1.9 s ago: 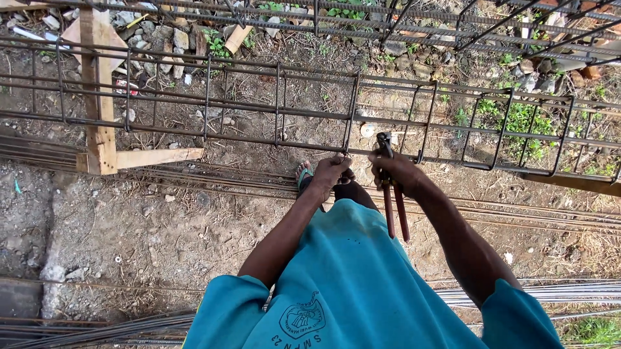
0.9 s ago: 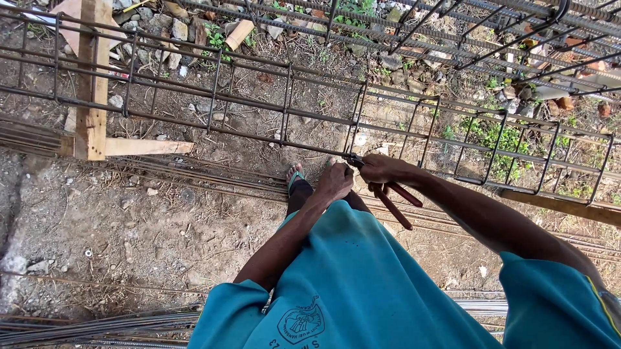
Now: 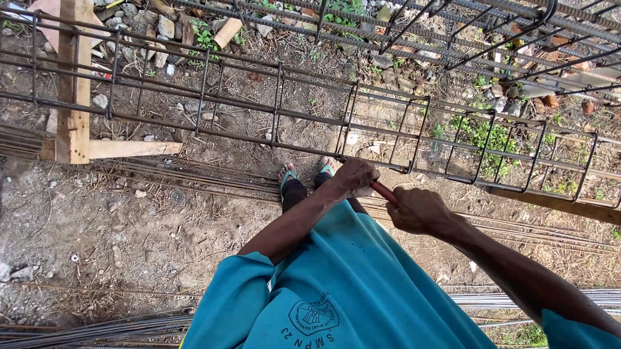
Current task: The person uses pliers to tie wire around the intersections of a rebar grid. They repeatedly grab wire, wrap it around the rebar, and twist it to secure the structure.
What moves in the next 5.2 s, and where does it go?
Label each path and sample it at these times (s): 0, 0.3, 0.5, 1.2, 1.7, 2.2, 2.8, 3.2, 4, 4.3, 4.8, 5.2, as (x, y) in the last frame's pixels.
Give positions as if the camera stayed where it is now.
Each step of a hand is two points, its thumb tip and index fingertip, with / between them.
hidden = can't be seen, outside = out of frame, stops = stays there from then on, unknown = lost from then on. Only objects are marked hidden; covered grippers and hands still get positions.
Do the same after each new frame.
red-handled pliers: (378, 187) (373, 194) (375, 198) (378, 193) (381, 190) (396, 167) (396, 163) (393, 187) (340, 165) (386, 148) (394, 148) (408, 151)
left hand: (373, 186)/(373, 178) (380, 204)/(393, 195) (384, 205)/(388, 199) (379, 205)/(383, 201) (402, 194)/(403, 183) (407, 172)/(416, 159) (412, 163)/(409, 160) (413, 194)/(406, 186) (320, 28)/(324, 19) outside outside outside
right hand: (386, 210)/(396, 205) (386, 205)/(380, 218) (385, 211)/(383, 221) (390, 228)/(388, 216) (400, 207)/(395, 213) (417, 176)/(424, 165) (412, 174)/(427, 168) (414, 198)/(422, 191) (355, 193)/(348, 173) (402, 169)/(378, 162) (413, 177)/(385, 164) (410, 180)/(404, 158)

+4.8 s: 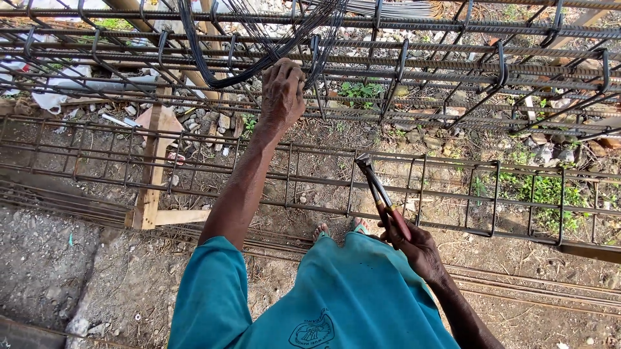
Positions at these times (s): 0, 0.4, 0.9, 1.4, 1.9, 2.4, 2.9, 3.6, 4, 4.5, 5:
red-handled pliers: (384, 202) (391, 203) (465, 185) (401, 146) (304, 100) (330, 95) (358, 223) (351, 258) (373, 247) (382, 256) (426, 264)
thin tie wire strand: hidden hidden hidden hidden (276, 94) (305, 105) (320, 122) (321, 210) (307, 187) (339, 201) (369, 214)
left hand: (296, 88)/(302, 80) (301, 68)/(305, 65) (292, 73)/(296, 65) (302, 85)/(303, 84) (306, 105)/(304, 98) (294, 96)/(304, 98) (296, 109)/(317, 111) (295, 208)/(318, 201) (268, 183)/(295, 181) (301, 191)/(315, 193) (347, 183)/(349, 173)
right hand: (404, 228)/(379, 217) (395, 230)/(391, 210) (434, 203)/(425, 183) (382, 164)/(378, 156) (308, 106)/(303, 96) (326, 104)/(326, 104) (367, 215)/(355, 209) (367, 255)/(362, 247) (390, 261)/(386, 247) (394, 260)/(392, 253) (448, 275)/(440, 268)

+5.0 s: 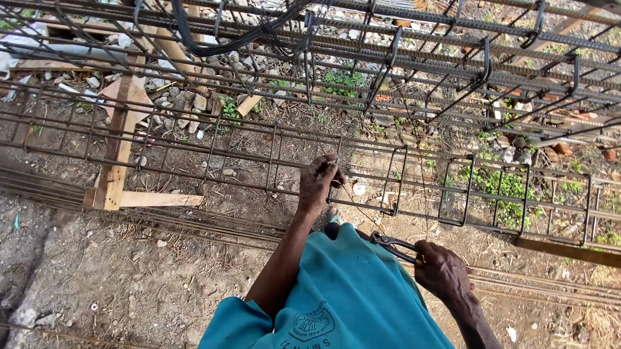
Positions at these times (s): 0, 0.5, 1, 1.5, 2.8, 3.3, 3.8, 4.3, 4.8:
red-handled pliers: (404, 250) (414, 263) (395, 205) (375, 188) (376, 209) (333, 211) (349, 232) (427, 244) (416, 285)
thin tie wire strand: (354, 199) (364, 190) (352, 175) (334, 196) (336, 200) (310, 198) (226, 172) (329, 193) (294, 190)
left hand: (334, 167)/(336, 157) (366, 196)/(370, 194) (342, 181)/(351, 175) (330, 195)/(331, 197) (331, 203)/(331, 209) (256, 173)/(273, 167) (128, 131)/(142, 122) (310, 158)/(317, 162) (261, 135)/(269, 136)
right hand: (423, 261)/(417, 254) (418, 279)/(416, 265) (416, 213)/(420, 211) (396, 188)/(399, 178) (387, 215)/(376, 194) (336, 218)/(334, 212) (354, 241)/(352, 239) (421, 254)/(422, 255) (423, 296)/(421, 299)

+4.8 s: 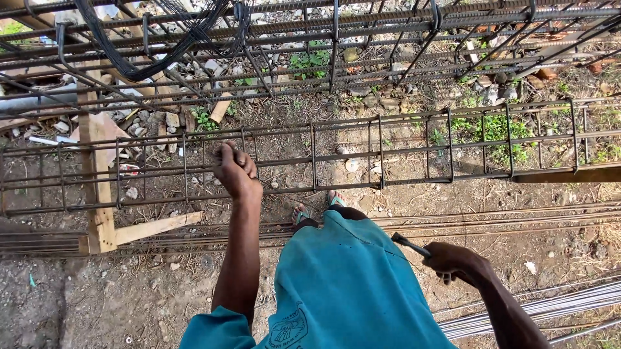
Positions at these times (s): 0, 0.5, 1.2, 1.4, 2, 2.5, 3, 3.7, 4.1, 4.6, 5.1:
red-handled pliers: (419, 250) (443, 195) (329, 149) (327, 146) (326, 143) (361, 158) (330, 187) (348, 178) (314, 171) (334, 178) (328, 174)
thin tie wire strand: (272, 192) (291, 186) (316, 163) (314, 163) (315, 166) (313, 182) (311, 178) (316, 164) (310, 155) stops
left hand: (223, 146)/(231, 145) (263, 150)/(271, 149) (315, 172)/(318, 178) (314, 171)/(317, 178) (313, 172)/(317, 179) (307, 175)/(309, 174) (308, 173)/(308, 174) (302, 162)/(302, 161) (307, 149)/(307, 147) (303, 140)/(304, 145) (305, 147)/(307, 151)
right hand: (427, 260)/(426, 263) (431, 206)/(435, 206) (328, 144)/(327, 145) (322, 133)/(320, 140) (326, 133)/(324, 139) (355, 180)/(357, 157) (329, 196)/(327, 188) (348, 190)/(348, 189) (321, 182)/(318, 176) (321, 168)/(320, 168) (317, 164)/(317, 167)

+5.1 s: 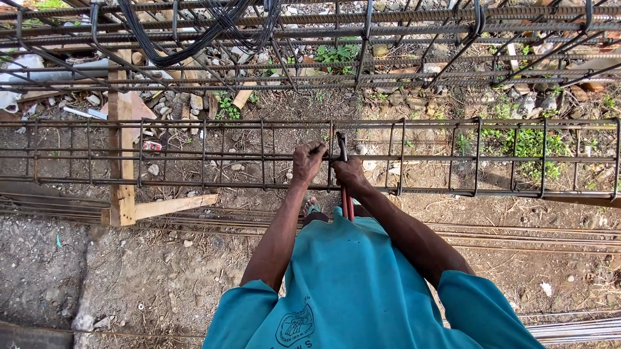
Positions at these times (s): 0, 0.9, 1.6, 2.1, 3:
red-handled pliers: (345, 176) (350, 173) (355, 168) (356, 164) (357, 159)
left hand: (325, 147)/(326, 151) (336, 158)/(332, 150) (335, 154)/(329, 159) (331, 149)/(324, 161) (318, 156)/(313, 162)
right hand: (335, 165)/(335, 168) (339, 162)/(339, 163) (341, 159)/(345, 158) stops

